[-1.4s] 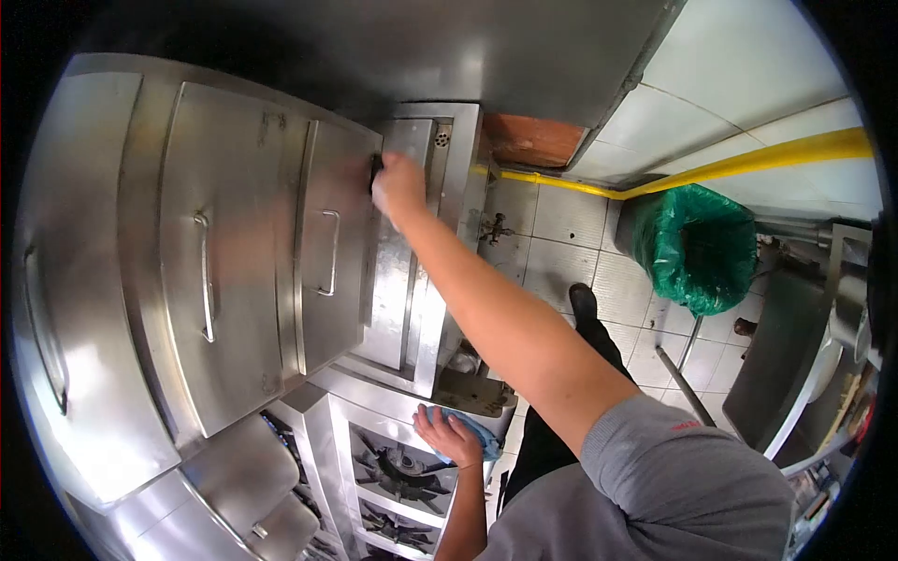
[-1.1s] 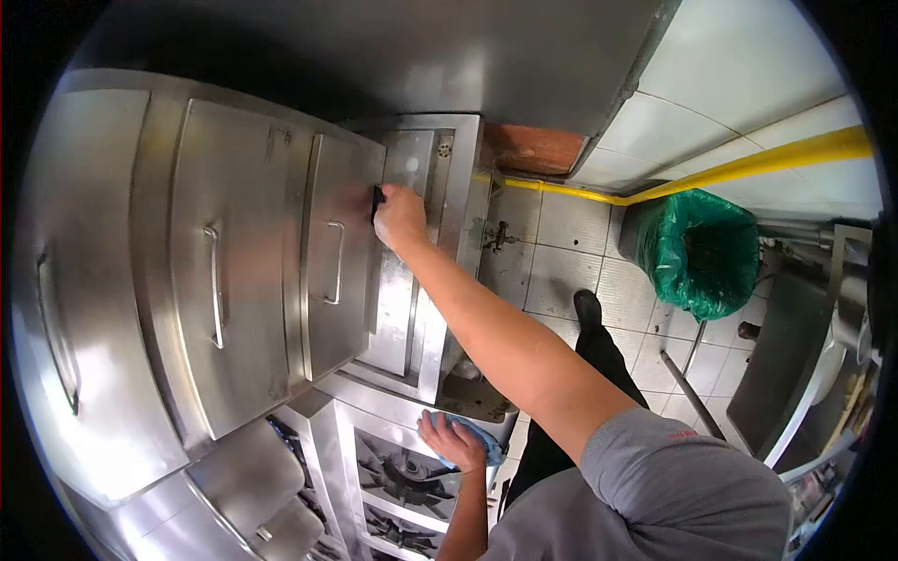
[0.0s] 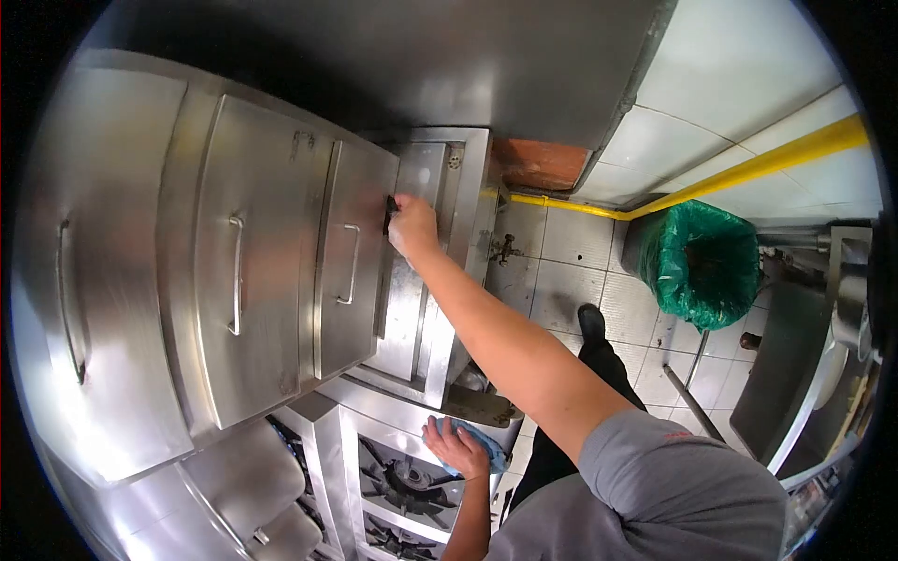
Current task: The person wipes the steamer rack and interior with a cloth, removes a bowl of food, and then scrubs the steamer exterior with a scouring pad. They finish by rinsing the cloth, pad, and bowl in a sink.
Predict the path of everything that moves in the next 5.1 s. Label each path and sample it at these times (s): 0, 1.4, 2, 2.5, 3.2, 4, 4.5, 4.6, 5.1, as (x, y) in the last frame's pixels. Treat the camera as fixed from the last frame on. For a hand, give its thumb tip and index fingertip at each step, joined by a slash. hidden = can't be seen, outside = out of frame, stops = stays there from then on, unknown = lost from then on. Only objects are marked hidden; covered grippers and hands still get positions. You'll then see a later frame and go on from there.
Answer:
dark scouring pad: (389, 213) (395, 156) (377, 303) (375, 333) (374, 342) (377, 310) (375, 352) (378, 320) (373, 400)
crumpled light blue cloth: (477, 445) (476, 447) (472, 456) (444, 462) (440, 461) (467, 463) (447, 465) (459, 462) (449, 464)
left hand: (461, 425)/(447, 415) (461, 427)/(448, 417) (463, 428)/(450, 417) (468, 427)/(444, 416) (479, 440)/(452, 424) stops
right hand: (396, 208)/(390, 199) (402, 162)/(398, 154) (384, 299)/(379, 294) (381, 328)/(376, 316) (382, 341)/(378, 329) (382, 304)/(381, 291) (381, 347)/(375, 337) (380, 317)/(375, 306) (374, 392)/(377, 395)

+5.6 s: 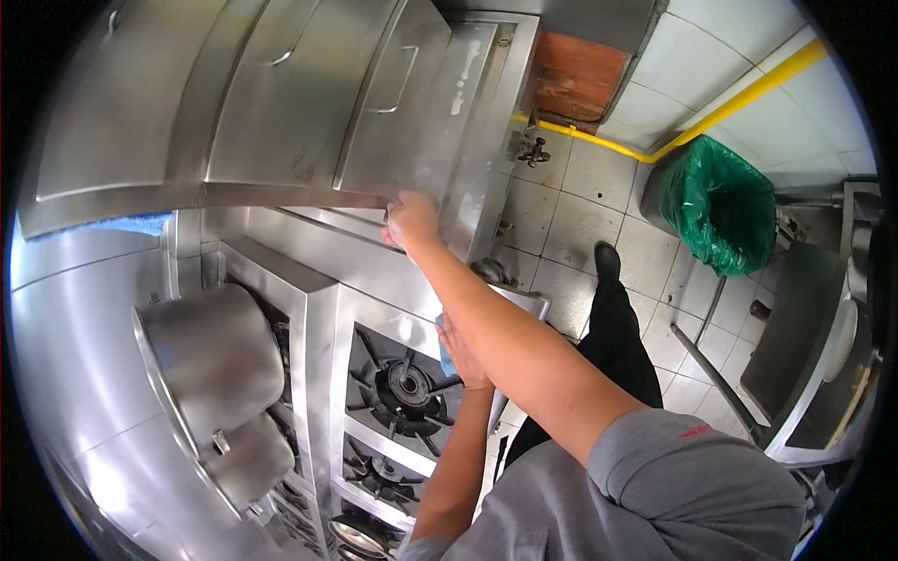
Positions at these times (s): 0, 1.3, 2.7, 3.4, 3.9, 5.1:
dark scouring pad: (387, 217) hidden (402, 182) (632, 206) (688, 205) (392, 210)
crumpled light blue cloth: (448, 353) (461, 353) (467, 357) (516, 296) (512, 28) (507, 35)
left hand: (495, 327)/(469, 304) (497, 328)/(470, 303) (500, 325)/(473, 302) (491, 270)/(476, 264) (527, 35)/(497, 28) (476, 327)/(455, 312)
right hand: (391, 208)/(387, 208) (398, 195)/(396, 194) (399, 195)/(396, 200) (643, 209)/(645, 218) (700, 212)/(702, 214) (389, 213)/(387, 204)

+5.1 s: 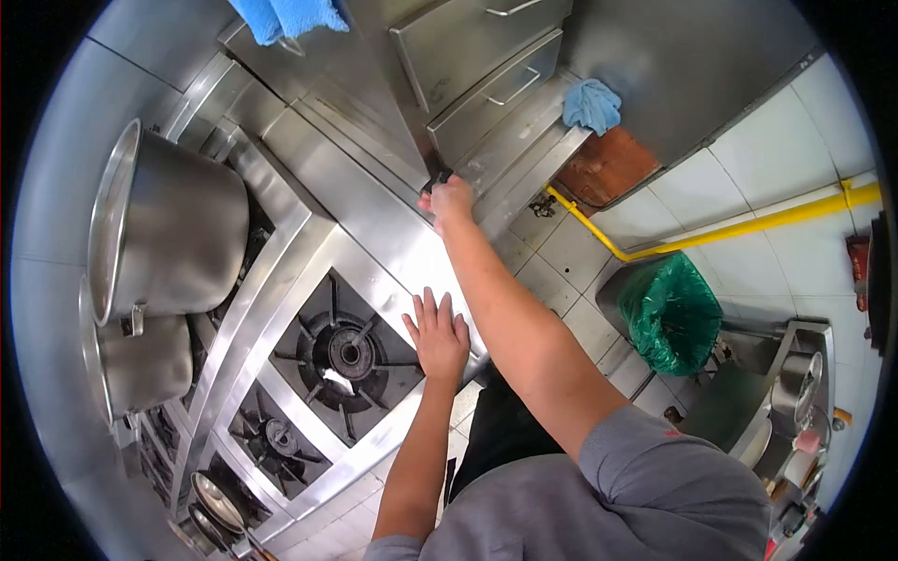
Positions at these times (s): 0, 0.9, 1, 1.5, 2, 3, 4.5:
dark scouring pad: (436, 181) (425, 174) (430, 174) (427, 178) (429, 193) (438, 185) (406, 156)
right hand: (434, 183)/(434, 174) (427, 180)/(426, 172) (426, 180)/(426, 172) (424, 178)/(421, 177) (437, 184)/(437, 184) (438, 182)/(436, 185) (402, 172)/(413, 138)

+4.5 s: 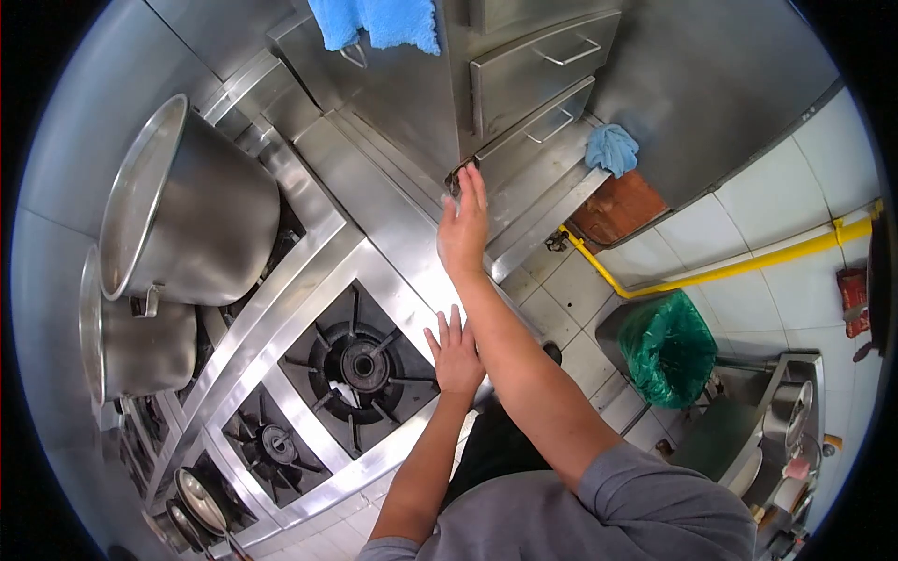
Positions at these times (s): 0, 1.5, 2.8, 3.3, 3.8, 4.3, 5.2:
dark scouring pad: (456, 180) (462, 210) (464, 189) (469, 194) (468, 170) (461, 164) (458, 164)
right hand: (450, 193)/(464, 163) (459, 198)/(468, 192) (468, 191)/(464, 175) (473, 194)/(471, 182) (456, 167)/(470, 148) (459, 166)/(468, 142) (462, 160)/(468, 144)

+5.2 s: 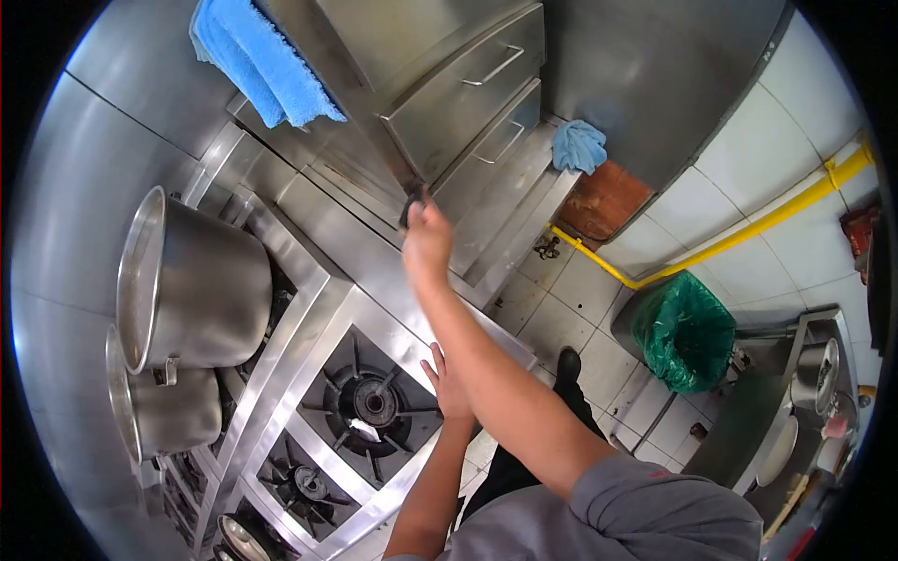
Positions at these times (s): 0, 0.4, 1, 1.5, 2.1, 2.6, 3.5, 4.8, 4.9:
dark scouring pad: (411, 206) (408, 208) (405, 210) (409, 211) (414, 219) (424, 240) (433, 246) (464, 364) (474, 373)
right hand: (412, 202)/(418, 184) (411, 207)/(414, 189) (410, 207)/(419, 183) (413, 204)/(419, 180) (416, 221)/(426, 199) (425, 232)/(430, 218) (441, 231)/(435, 236) (472, 355)/(471, 355) (479, 366)/(476, 364)

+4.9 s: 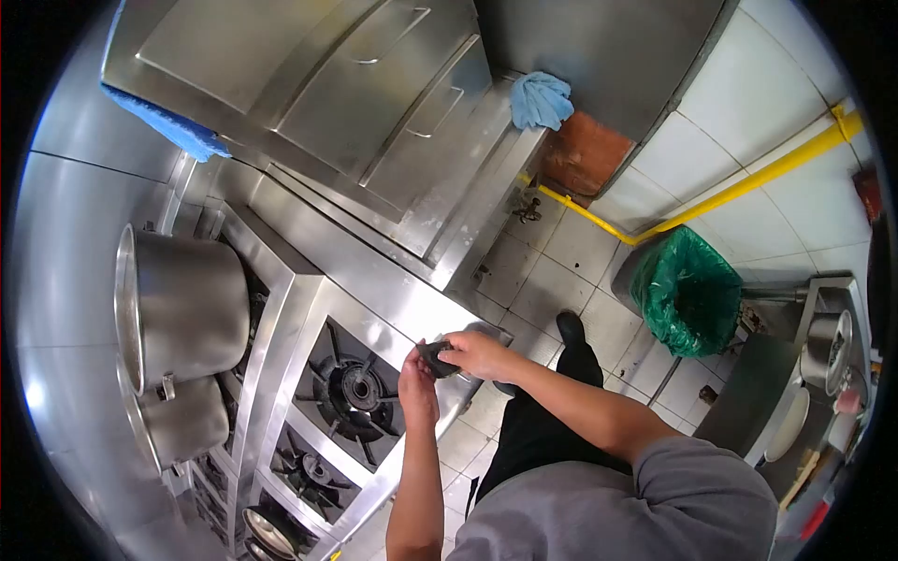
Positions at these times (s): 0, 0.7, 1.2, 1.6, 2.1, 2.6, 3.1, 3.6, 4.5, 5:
dark scouring pad: (438, 359) (449, 364) (453, 337) (547, 165) (528, 77) (490, 92) (494, 82) (486, 97) (487, 99) (494, 72)
crumpled light blue cloth: (540, 101) (543, 90) (524, 112) (551, 97) (538, 117) (425, 286) stops
left hand: (407, 357)/(422, 342) (437, 364)/(433, 369) (439, 338)/(435, 340) (539, 160)/(534, 157) (531, 138)/(525, 118) (429, 333)/(409, 321) (436, 328)/(414, 312) stops
right hand: (441, 352)/(440, 350) (513, 101)/(528, 63) (528, 110)/(517, 94) (544, 171)/(536, 167) (534, 71)/(530, 65) (492, 89)/(493, 85) (501, 80)/(497, 77) (492, 87)/(492, 84) (490, 95)/(489, 90) (494, 68)/(491, 66)

